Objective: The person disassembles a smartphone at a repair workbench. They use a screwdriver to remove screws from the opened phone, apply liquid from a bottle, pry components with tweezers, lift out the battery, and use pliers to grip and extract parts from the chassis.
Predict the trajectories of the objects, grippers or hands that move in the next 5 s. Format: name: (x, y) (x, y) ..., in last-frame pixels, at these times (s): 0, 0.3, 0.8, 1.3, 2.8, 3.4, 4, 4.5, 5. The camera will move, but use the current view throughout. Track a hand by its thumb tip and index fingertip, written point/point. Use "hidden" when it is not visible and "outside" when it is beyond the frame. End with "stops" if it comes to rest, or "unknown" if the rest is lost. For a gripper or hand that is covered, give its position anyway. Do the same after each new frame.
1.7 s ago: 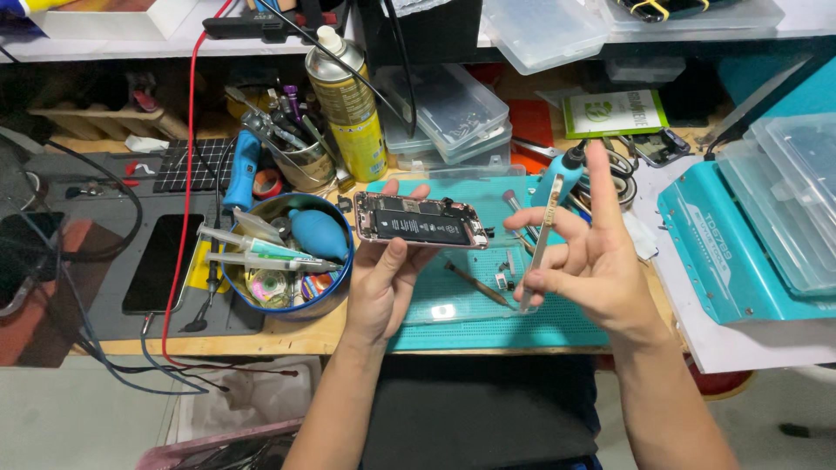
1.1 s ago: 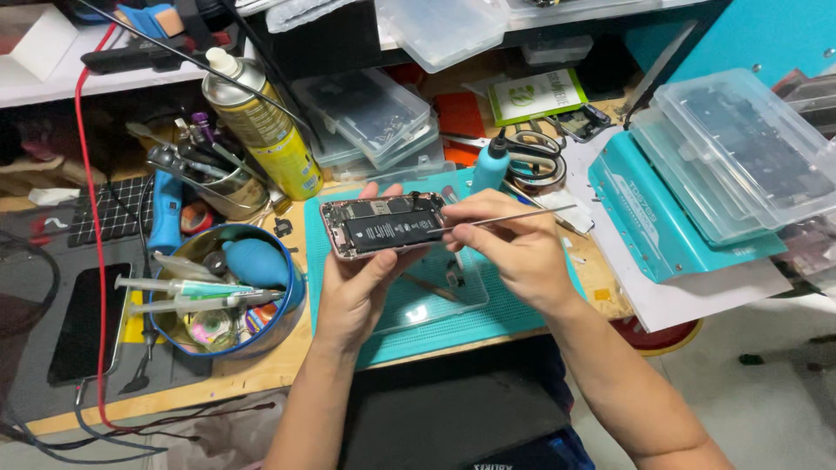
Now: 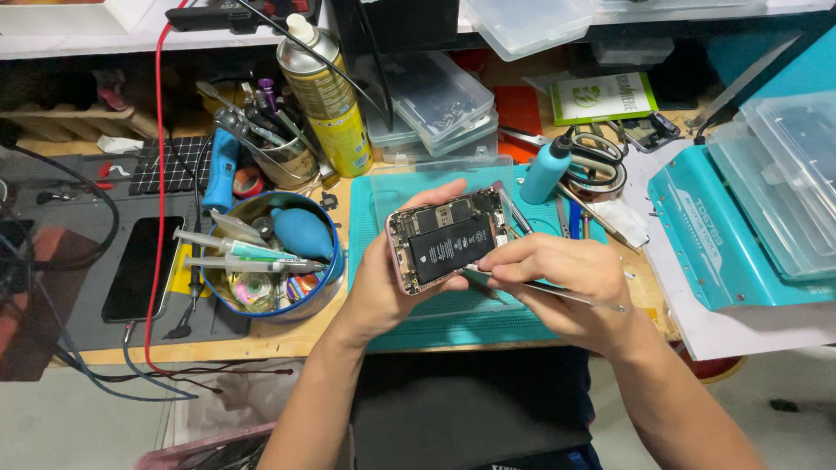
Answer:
opened pink smartphone chassis: (448, 239) (430, 230) (418, 218) (416, 216) (402, 217) (408, 210) (407, 207) (412, 221) (401, 230)
black phone battery: (452, 248) (435, 239) (423, 223) (421, 223) (407, 223) (409, 217) (405, 206) (411, 221) (403, 236)
flat metal pry tool: (546, 289) (524, 286) (497, 297) (495, 292) (495, 292) (504, 276) (583, 203) (560, 215) (535, 227)
blue squeeze bottle with black nozzle: (546, 171) (546, 171) (546, 171) (546, 171) (546, 171) (546, 171) (546, 171) (548, 169) (505, 238)
left hand: (466, 290)/(447, 193) (454, 275)/(426, 189) (449, 250)/(407, 185) (444, 246)/(402, 185) (424, 242)/(387, 186) (428, 235)/(394, 179) (399, 211)/(389, 180) (395, 226)/(404, 195) (415, 267)/(380, 199)
right hand: (496, 283)/(501, 272) (476, 273)/(489, 264) (458, 261)/(465, 254) (454, 259)/(461, 252) (462, 257)/(467, 254) (460, 248)/(467, 244) (603, 201)/(583, 167) (537, 190)/(561, 146) (531, 258)/(487, 219)

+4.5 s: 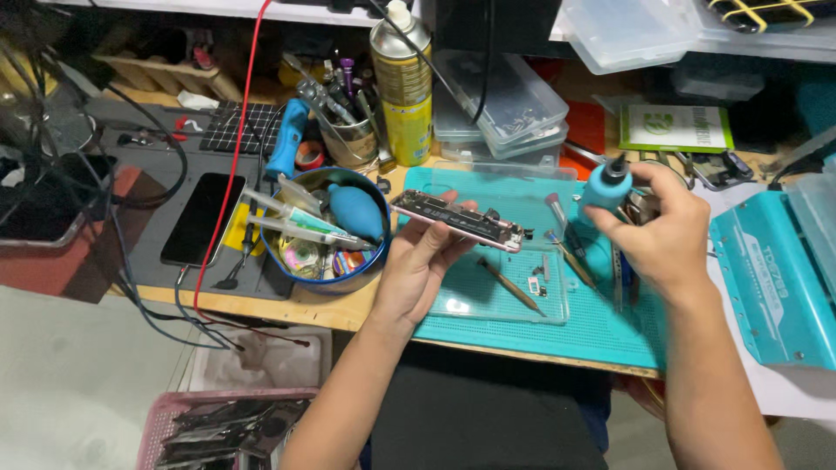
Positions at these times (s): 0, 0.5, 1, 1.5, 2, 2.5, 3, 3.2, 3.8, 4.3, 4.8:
opened pink smartphone chassis: (457, 221) (446, 228) (451, 228) (454, 222) (454, 223) (450, 220) (458, 219) (463, 220) (476, 210) (501, 206) (487, 239)
black phone battery: (456, 221) (448, 234) (452, 232) (455, 225) (452, 226) (450, 223) (458, 221) (463, 223) (474, 211) (500, 209) (488, 247)
flat metal pry tool: (613, 240) (586, 248) (583, 254) (566, 244) (583, 247) (585, 250) (568, 260) (559, 260) (616, 234) (639, 250) (670, 272)
blue squeeze bottle with black nozzle: (606, 192) (554, 252) (553, 248) (555, 238) (572, 243) (577, 238) (563, 239) (555, 236) (601, 230) (595, 200) (611, 196)
left hand: (441, 223)/(453, 194) (455, 265)/(430, 194) (455, 254)/(436, 200) (453, 243)/(440, 191) (449, 244)/(440, 194) (444, 233)/(440, 195) (455, 232)/(445, 193) (464, 236)/(455, 194) (465, 219)/(464, 186) (496, 221)/(485, 181) (494, 278)/(471, 196)
right hand: (589, 211)/(622, 171) (576, 278)/(537, 231) (580, 278)/(553, 217) (584, 272)/(567, 212) (588, 276)/(582, 216) (595, 280)/(591, 215) (593, 270)/(586, 225) (590, 270)/(584, 229) (622, 264)/(620, 205) (587, 214)/(613, 185) (635, 254)/(609, 268)

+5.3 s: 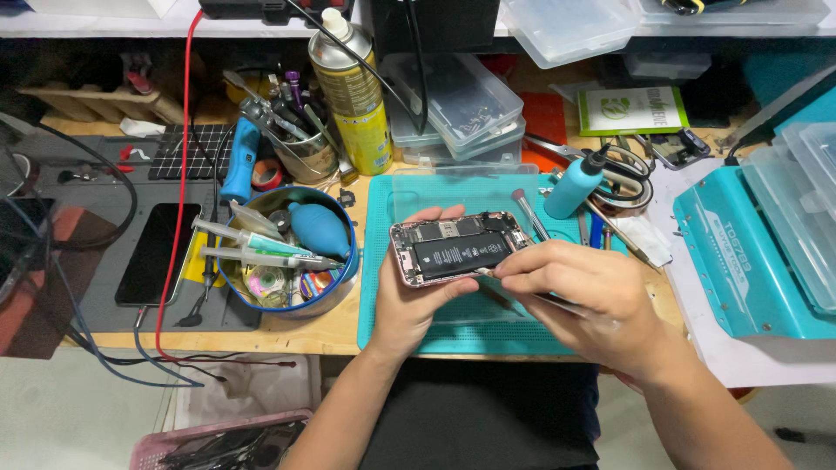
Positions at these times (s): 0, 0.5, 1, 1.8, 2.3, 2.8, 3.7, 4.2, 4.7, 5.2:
opened pink smartphone chassis: (458, 247) (436, 240) (430, 238) (415, 226) (406, 231) (416, 230) (424, 221) (416, 223) (422, 209) (461, 233)
black phone battery: (461, 253) (440, 245) (434, 243) (418, 231) (410, 235) (420, 236) (429, 226) (420, 225) (421, 208) (459, 237)
flat metal pry tool: (549, 298) (526, 304) (508, 311) (523, 276) (501, 297) (528, 265) (494, 286) (481, 289) (586, 243) hidden
left hand: (475, 288)/(440, 212) (462, 270)/(424, 212) (456, 264)/(411, 215) (457, 260)/(381, 180) (452, 249)/(385, 201) (457, 258)/(397, 192) (464, 249)/(417, 198) (456, 242)/(406, 201) (447, 230)/(402, 175) (452, 219)/(481, 206)
right hand: (513, 294)/(516, 282) (482, 283)/(496, 279) (478, 283)/(478, 276) (487, 267)/(496, 263) (476, 269)/(472, 263) (499, 267)/(502, 258) (457, 263)/(463, 262) (454, 262)/(451, 256) (532, 230)/(526, 216) (557, 199)/(581, 171)

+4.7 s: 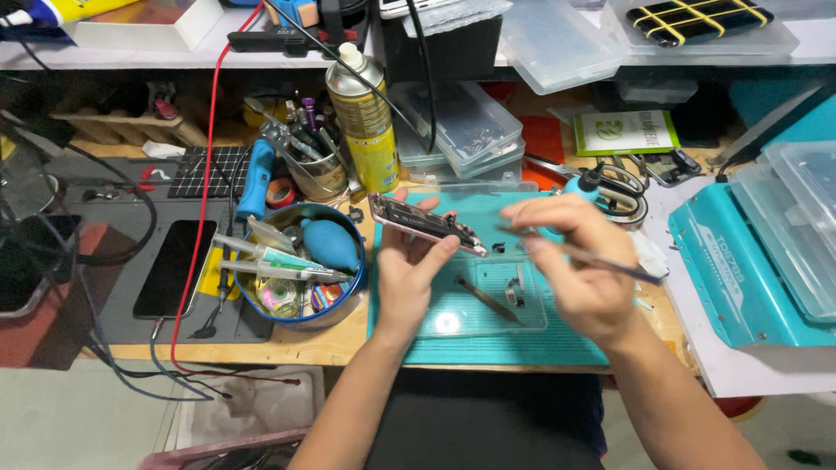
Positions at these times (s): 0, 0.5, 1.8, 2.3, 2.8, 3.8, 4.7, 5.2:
opened pink smartphone chassis: (427, 226) (464, 248) (450, 255) (446, 253) (445, 244) (453, 252) (453, 239) (442, 237)
black phone battery: (426, 225) (463, 252) (453, 259) (447, 258) (444, 246) (453, 259) (455, 237) (445, 239)
flat metal pry tool: (584, 256) hidden (565, 246) (563, 252) (554, 262) (531, 285) (492, 300) (519, 274)
blue squeeze bottle with black nozzle: (580, 191) (571, 199) (541, 228) (544, 231) (571, 214) stops
left hand: (451, 245)/(407, 194) (456, 234)/(483, 222) (447, 239)/(468, 233) (444, 239)/(466, 233) (436, 236)/(455, 217) (473, 284)/(441, 224) (472, 262)/(427, 216) (465, 262)/(420, 203)
right hand: (532, 244)/(526, 230) (556, 217)/(579, 190) (568, 249)/(553, 206) (560, 253)/(555, 211) (560, 231)/(582, 195) (494, 290)/(489, 278) (476, 291)/(461, 274) (497, 270)/(489, 262)

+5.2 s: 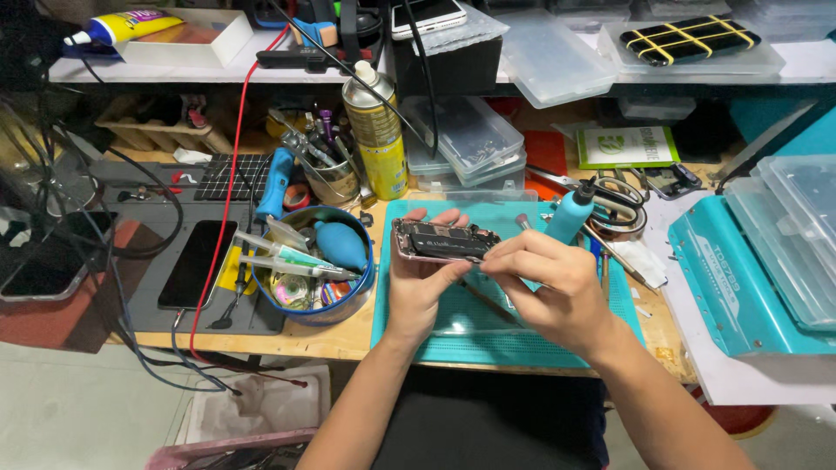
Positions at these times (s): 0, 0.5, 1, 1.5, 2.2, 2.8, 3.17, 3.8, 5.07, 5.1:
opened pink smartphone chassis: (447, 243) (439, 248) (434, 244) (429, 243) (439, 244) (434, 245) (436, 244) (445, 246) (425, 240) (424, 240)
black phone battery: (449, 245) (441, 252) (436, 248) (431, 245) (442, 248) (438, 246) (439, 245) (452, 248) (426, 240) (425, 240)
flat metal pry tool: (519, 278) (502, 304) (539, 278) (515, 307) (515, 286) (499, 301) (510, 284) (491, 307) (540, 279) (539, 278)
left hand: (468, 268)/(427, 211) (462, 268)/(415, 225) (451, 265)/(406, 205) (440, 259)/(413, 215) (459, 267)/(428, 216) (458, 262)/(422, 224) (461, 261)/(421, 218) (473, 273)/(426, 220) (439, 257)/(401, 207) (436, 256)/(402, 206)
right hand: (498, 275)/(489, 266) (485, 283)/(475, 274) (505, 277)/(496, 263) (492, 280)/(484, 274) (487, 279)/(481, 269) (477, 277)/(470, 269) (481, 274)/(475, 263) (461, 287)/(454, 275) (500, 275)/(495, 265) (502, 275)/(496, 265)

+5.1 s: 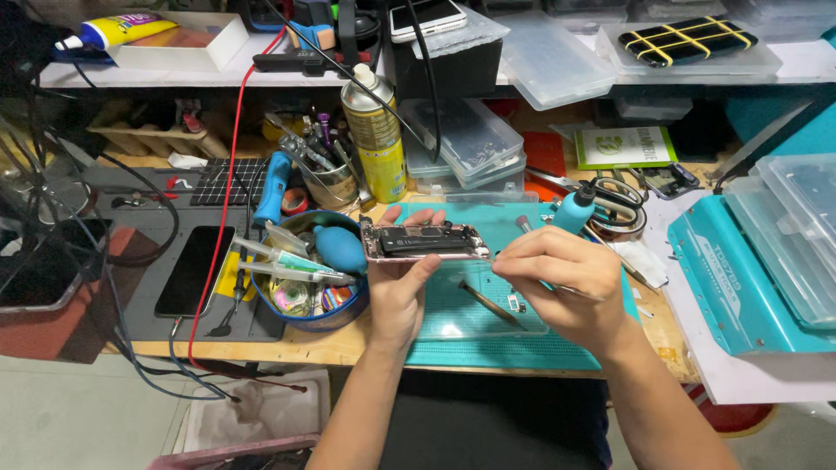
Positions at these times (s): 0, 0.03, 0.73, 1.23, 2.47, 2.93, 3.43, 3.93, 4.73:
black phone battery: (426, 243) (425, 242) (423, 242) (430, 247) (438, 246) (428, 233) (434, 240) (440, 233) (541, 189)
flat metal pry tool: (542, 281) (541, 280) (506, 297) (519, 283) (479, 305) (521, 276) (484, 269) (464, 287) (589, 207)
left hand: (439, 260)/(400, 209) (437, 259)/(401, 208) (434, 256)/(408, 218) (444, 263)/(410, 217) (464, 266)/(414, 231) (451, 253)/(404, 201) (437, 260)/(419, 195) (449, 254)/(454, 220) (410, 246)/(423, 214)
right hand: (502, 277)/(497, 267) (503, 277)/(498, 267) (484, 280)/(474, 266) (486, 273)/(482, 264) (459, 279)/(448, 269) (482, 266)/(476, 256) (454, 276)/(442, 232) (457, 261)/(456, 244) (547, 194)/(533, 208)

